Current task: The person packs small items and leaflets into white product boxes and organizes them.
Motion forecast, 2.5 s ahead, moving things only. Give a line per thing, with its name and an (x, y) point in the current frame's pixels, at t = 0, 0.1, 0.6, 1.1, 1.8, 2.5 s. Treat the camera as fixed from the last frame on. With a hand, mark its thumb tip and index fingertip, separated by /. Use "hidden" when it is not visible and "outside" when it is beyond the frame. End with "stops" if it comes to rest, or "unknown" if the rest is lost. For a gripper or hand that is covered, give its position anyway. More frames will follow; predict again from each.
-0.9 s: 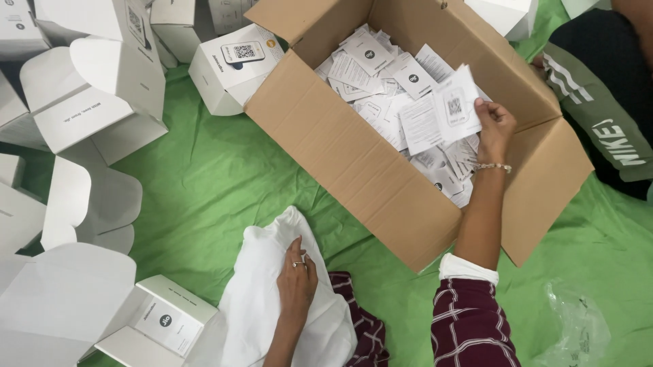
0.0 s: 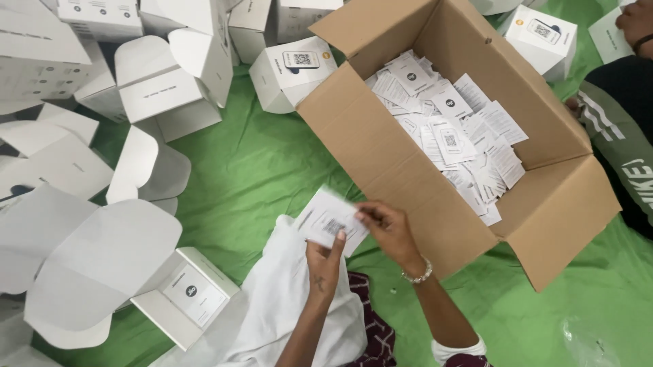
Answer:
white QR code leaflet: (333, 223) (305, 231) (200, 296) (188, 289) stops
left hand: (337, 233)/(326, 218) (314, 237)/(301, 226) (197, 307)/(168, 307) (285, 270)/(274, 250) (321, 243)/(321, 230) (305, 257)/(303, 245)
right hand: (363, 213)/(362, 204) (342, 221)/(339, 213) (298, 278)/(294, 271) (435, 135)/(436, 132) (389, 59)/(380, 55) (289, 182)/(285, 171)

